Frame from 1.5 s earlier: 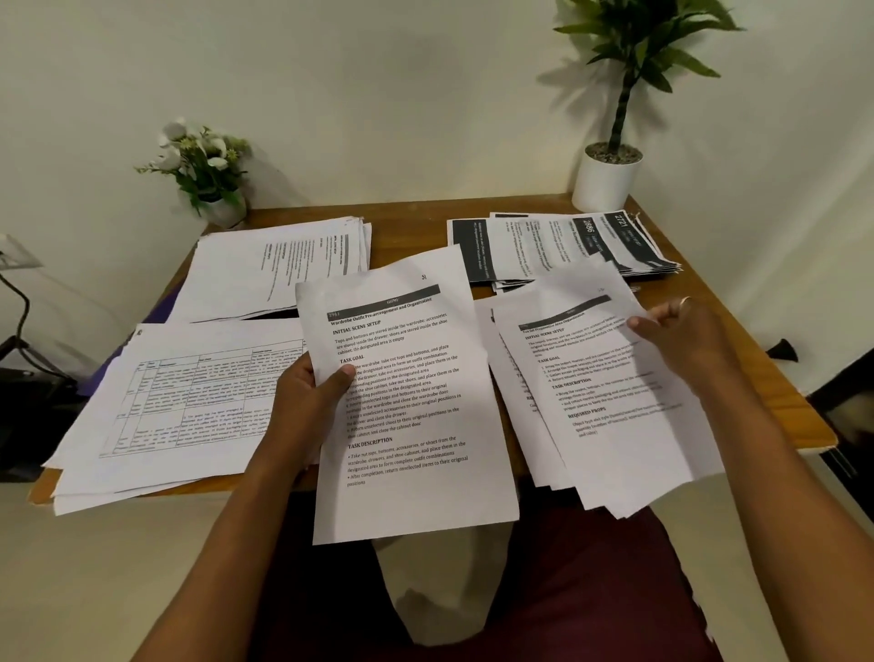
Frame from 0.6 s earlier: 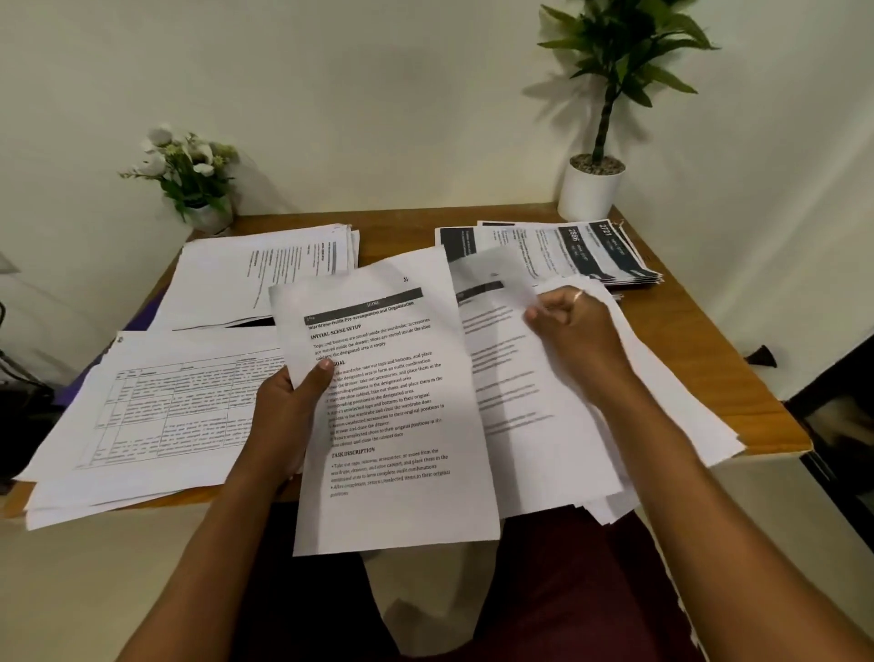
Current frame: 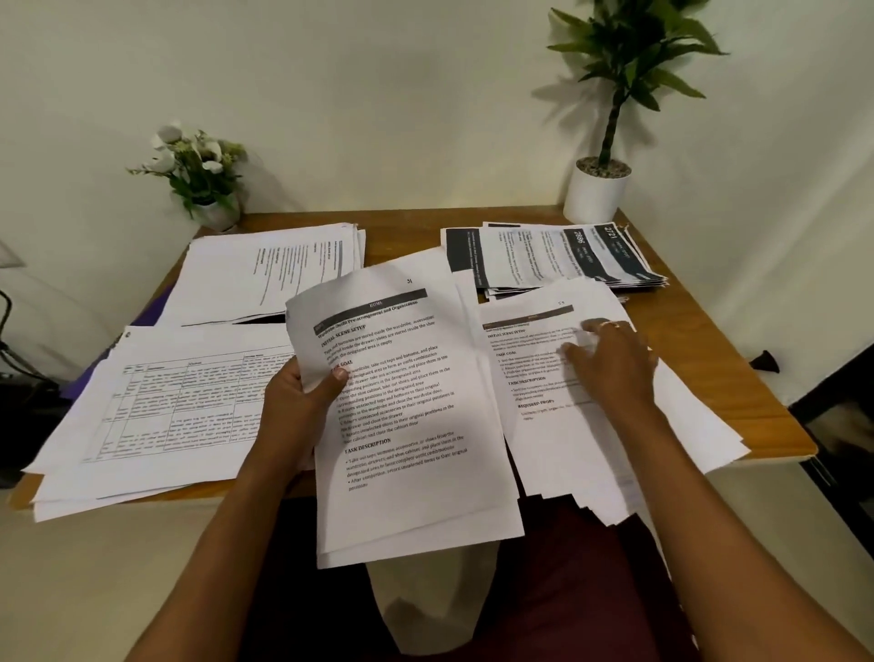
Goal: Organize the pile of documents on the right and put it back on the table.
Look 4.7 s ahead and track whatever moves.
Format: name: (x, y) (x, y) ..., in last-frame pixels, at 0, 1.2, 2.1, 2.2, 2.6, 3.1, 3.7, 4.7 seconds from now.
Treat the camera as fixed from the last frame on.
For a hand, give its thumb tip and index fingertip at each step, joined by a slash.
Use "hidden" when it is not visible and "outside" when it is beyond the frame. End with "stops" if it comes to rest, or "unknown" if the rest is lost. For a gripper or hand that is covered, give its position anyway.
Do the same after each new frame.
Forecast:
stack of text pages with dark header bars: (407, 412) (397, 427) (401, 429) (401, 430) (397, 418) (396, 418) (393, 408) (397, 417)
text sheet with dark header bar: (560, 389) (482, 397) hidden hidden hidden hidden hidden hidden
text sheet with dark header bar: hidden (596, 370) (566, 386) (568, 380) (569, 361) (589, 355) (502, 379) hidden
text sheet with dark header bar: hidden hidden hidden hidden hidden hidden (597, 368) (554, 371)
left hand: (346, 373)/(342, 358) (330, 366)/(341, 377) (351, 377)/(345, 355) (348, 375)/(348, 363) (335, 367)/(342, 363) (335, 366)/(341, 362) (325, 360)/(335, 358) (333, 367)/(338, 361)
right hand: (563, 345)/(581, 331) (470, 327)/(480, 351) (577, 352)/(621, 319) (588, 344)/(623, 313) (594, 314)/(610, 308) (616, 299)/(635, 276) (475, 325)/(463, 323) (589, 347)/(617, 315)

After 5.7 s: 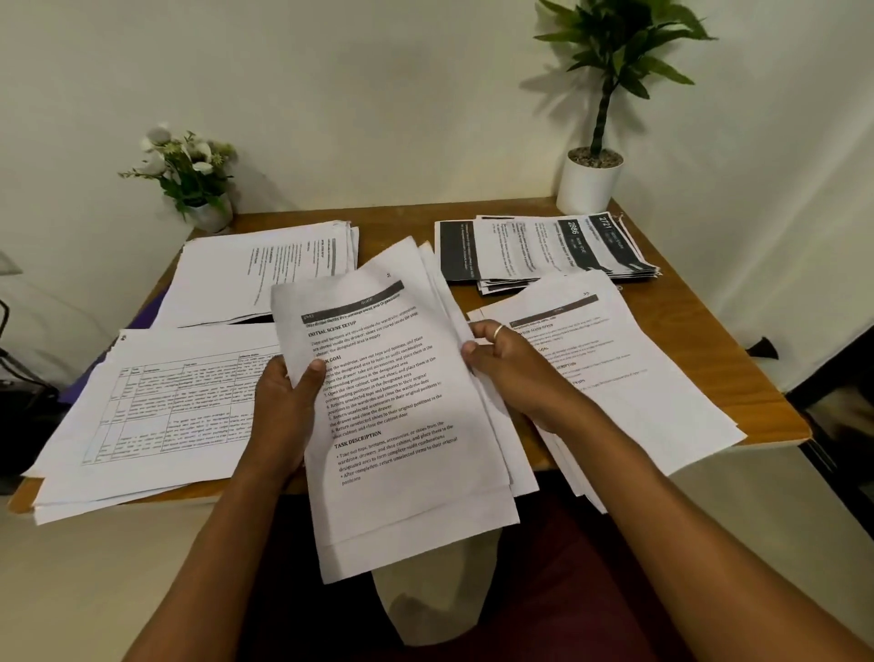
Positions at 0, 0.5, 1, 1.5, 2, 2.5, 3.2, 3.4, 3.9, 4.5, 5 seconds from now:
text sheet with dark header bar: (601, 371) (594, 380) (586, 376) (564, 357) (515, 380) (502, 379) hidden hidden hidden hidden hidden
text sheet with dark header bar: hidden hidden hidden hidden hidden (604, 372) (579, 379) (577, 371) (576, 369) (586, 361) (520, 350)
right hand: (464, 340)/(456, 334) (570, 344)/(620, 321) (609, 329)/(633, 306) (610, 315)/(635, 271) (528, 348)/(534, 328) (480, 334)/(468, 324) (566, 342)/(616, 315) (588, 337)/(621, 302) (595, 313)/(605, 304) (604, 301)/(621, 283) (538, 302)/(533, 290)

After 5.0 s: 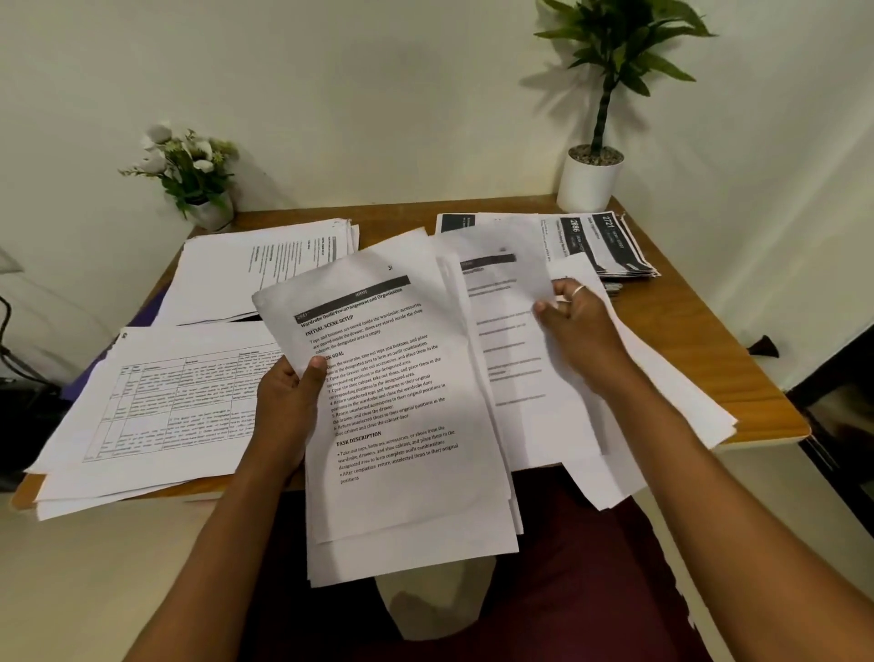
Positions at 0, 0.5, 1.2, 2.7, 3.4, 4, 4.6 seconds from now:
text sheet with dark header bar: (519, 348) (463, 356) hidden hidden hidden hidden hidden
text sheet with dark header bar: hidden (577, 354) (565, 354) (500, 383) hidden hidden hidden
text sheet with dark header bar: hidden hidden hidden (599, 368) (575, 382) (571, 384) (579, 361)
right hand: (538, 300)/(533, 288) (449, 352)/(442, 335) (576, 324)/(605, 287) (477, 335)/(468, 344) (553, 326)/(591, 295) (579, 308)/(584, 304) (593, 294)/(608, 276)

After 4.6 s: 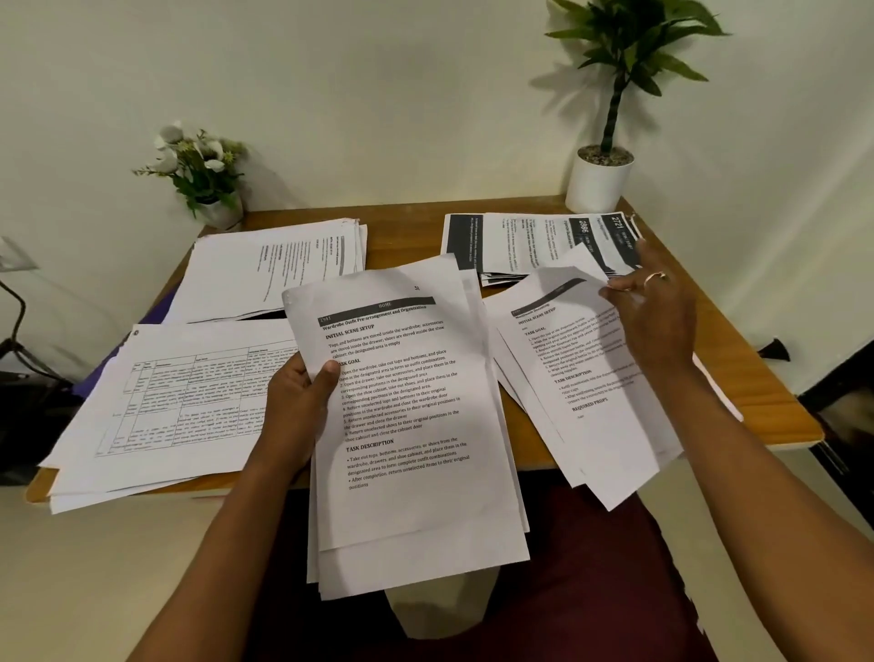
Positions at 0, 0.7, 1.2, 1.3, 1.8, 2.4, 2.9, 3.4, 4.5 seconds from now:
text sheet with dark header bar: (587, 362) (503, 396) (500, 369) (496, 397) hidden hidden hidden hidden hidden
text sheet with dark header bar: hidden (612, 367) (612, 367) (612, 367) (579, 373) (576, 377) (547, 365) (489, 393) hidden
text sheet with dark header bar: hidden hidden hidden hidden hidden hidden hidden (594, 379) (544, 408)
left hand: (336, 364)/(341, 352) (326, 357)/(335, 348) (315, 356)/(327, 342) (317, 355)/(328, 344) (339, 366)/(321, 349) (338, 364)/(342, 352) (331, 359)/(340, 350) (331, 357)/(327, 350) (354, 328)/(358, 326)
right hand: (602, 295)/(617, 276) (465, 327)/(463, 304) (495, 309)/(492, 286) (463, 325)/(466, 301) (575, 321)/(610, 298) (591, 322)/(593, 320) (540, 290)/(548, 270) (477, 340)/(460, 342) (508, 328)/(499, 329)

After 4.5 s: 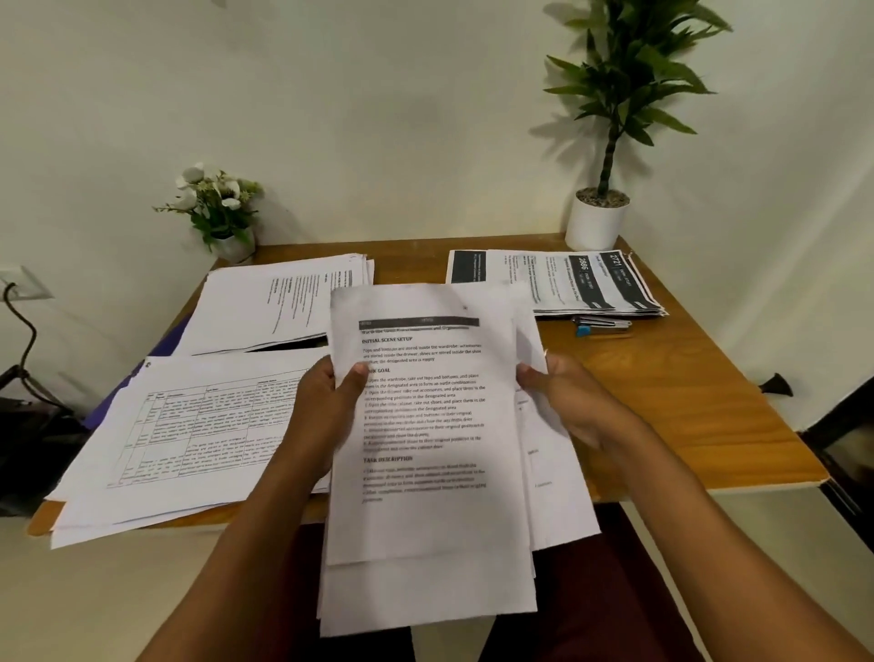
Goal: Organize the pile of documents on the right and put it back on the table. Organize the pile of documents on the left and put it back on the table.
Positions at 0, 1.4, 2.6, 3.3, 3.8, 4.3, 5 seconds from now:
stack of text pages with dark header bars: (427, 455) (449, 325) (529, 392) (595, 406) (622, 405) (660, 418) (653, 412)
left hand: (363, 361)/(366, 360) (423, 346)/(416, 329) (435, 378)/(437, 373) (536, 379)/(527, 356) (572, 382)/(550, 348) (590, 395)/(563, 351) (570, 378)/(544, 358)
right hand: (512, 363)/(503, 364) (505, 336)/(503, 336) (585, 375)/(588, 349) (733, 402)/(739, 369) (730, 392)/(730, 378) (612, 399)/(624, 377) (616, 395)/(620, 378)

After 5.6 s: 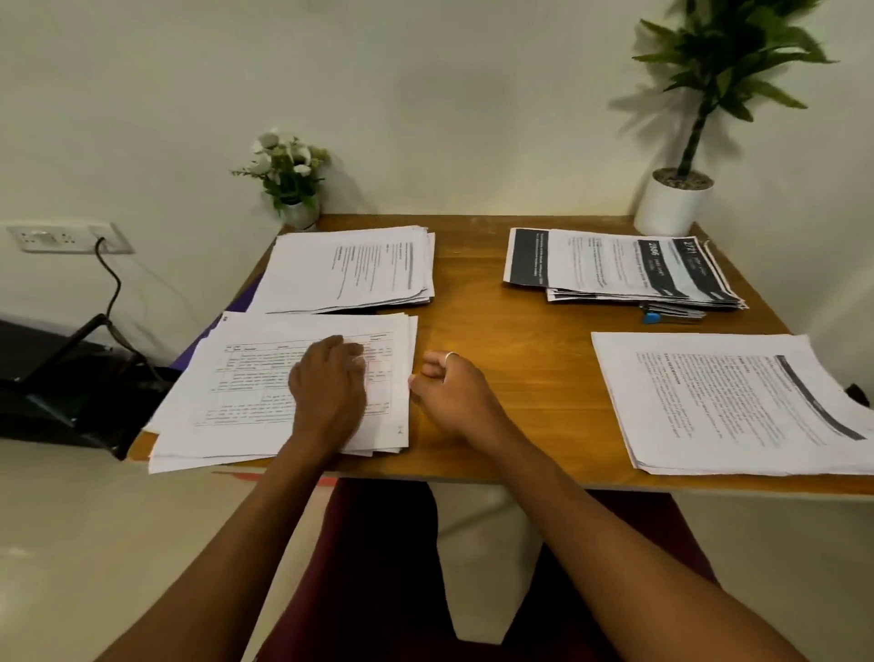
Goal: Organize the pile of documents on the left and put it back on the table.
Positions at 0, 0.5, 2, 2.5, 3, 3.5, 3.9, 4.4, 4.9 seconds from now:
stack of pages printed with tables: (289, 386) (291, 389) (470, 360) (486, 362) (492, 367) (491, 370) (493, 369) (503, 479) (596, 473)
single sheet printed with a table: hidden hidden hidden hidden hidden hidden (505, 347) (500, 343) (474, 396)
left hand: (356, 359)/(355, 353) (340, 369)/(347, 356) (426, 344)/(424, 330) (432, 344)/(430, 327) (422, 349)/(417, 326) (422, 351)/(419, 329) (424, 353)/(419, 329) (421, 336)/(438, 363) (418, 349)/(418, 336)
right hand: (410, 377)/(423, 352) (360, 379)/(377, 366) (571, 296)/(570, 289) (534, 358)/(543, 342) (550, 337)/(560, 333) (550, 339)/(558, 340) (570, 322)/(572, 324) (570, 331)/(573, 319) (533, 362)/(525, 338)

